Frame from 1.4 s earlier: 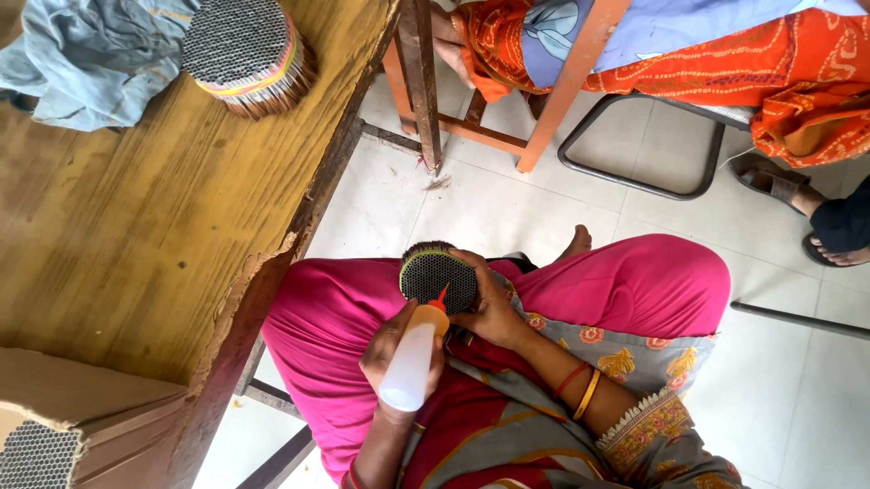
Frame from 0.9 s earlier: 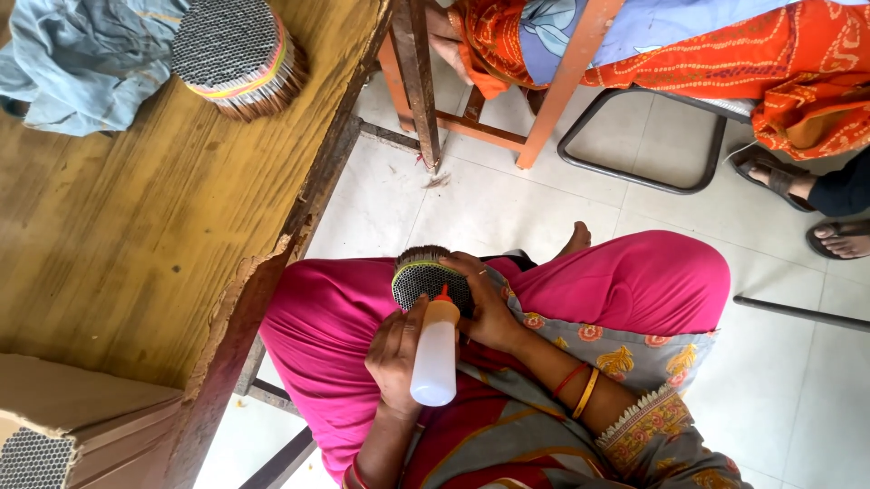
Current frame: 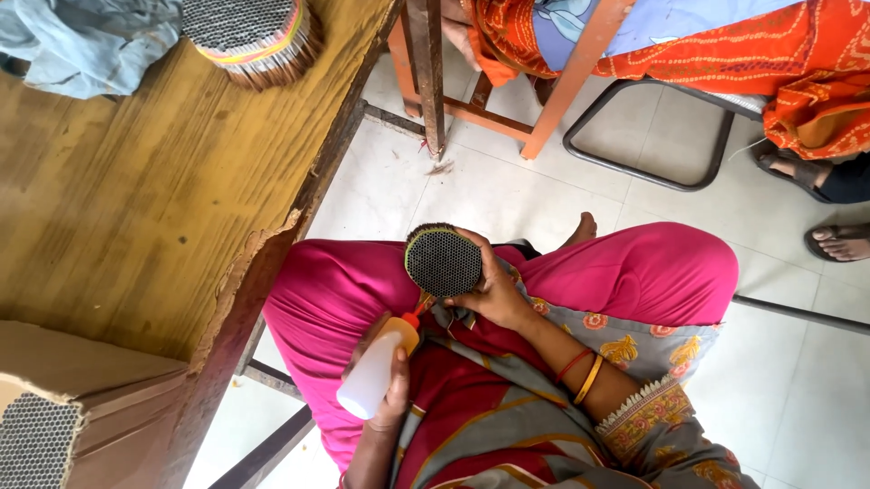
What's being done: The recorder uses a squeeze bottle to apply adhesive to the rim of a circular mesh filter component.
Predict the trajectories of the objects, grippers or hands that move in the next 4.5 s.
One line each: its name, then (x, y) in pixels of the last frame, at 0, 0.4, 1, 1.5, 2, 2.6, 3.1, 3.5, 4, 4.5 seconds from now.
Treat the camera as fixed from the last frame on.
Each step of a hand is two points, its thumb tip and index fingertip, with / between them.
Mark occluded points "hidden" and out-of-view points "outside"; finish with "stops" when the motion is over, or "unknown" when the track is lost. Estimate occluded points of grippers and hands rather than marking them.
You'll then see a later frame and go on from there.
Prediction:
white squeeze bottle with red nozzle: (378, 367) (392, 376) (366, 397) (339, 421) (364, 405) (394, 383) (397, 380) (385, 391) (386, 373) (374, 382)
round mesh-like tube bundle with yellow-green band: (443, 261) (447, 255) (458, 233) (460, 230) (460, 229) (468, 224) (469, 222) (461, 231) stops
left hand: (403, 346)/(386, 323) (418, 351)/(406, 339) (384, 387)/(371, 361) (368, 402)/(340, 347) (396, 367)/(350, 330) (423, 343)/(367, 315) (426, 339)/(371, 309) (428, 355)/(360, 314) (422, 329)/(358, 295) (415, 340)/(350, 297)
right hand: (448, 300)/(457, 232) (451, 295)/(464, 227) (446, 287)/(494, 202) (444, 290)/(507, 193) (447, 285)/(506, 197) (454, 279)/(512, 191) (457, 277)/(515, 188) (451, 285)/(505, 199) (450, 282)/(496, 199) (452, 281)/(501, 192)

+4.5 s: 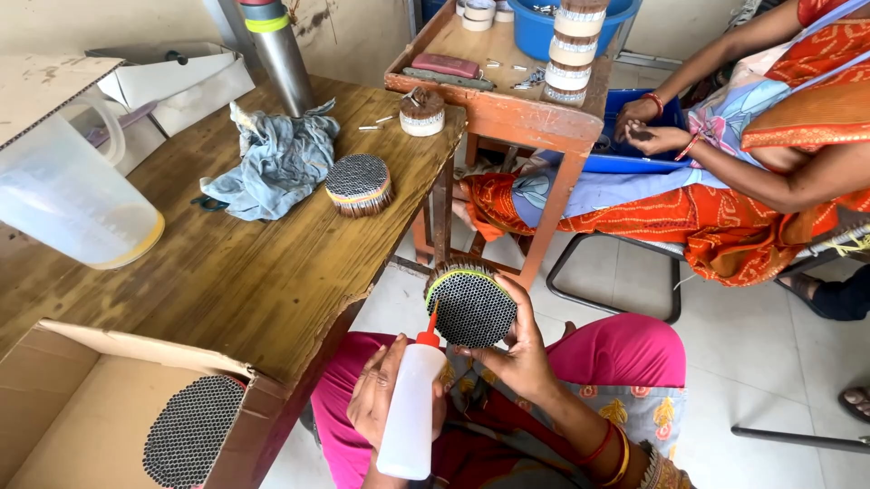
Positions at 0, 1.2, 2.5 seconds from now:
left hand: (443, 372)/(398, 337) (446, 368)/(400, 339) (432, 388)/(404, 359)

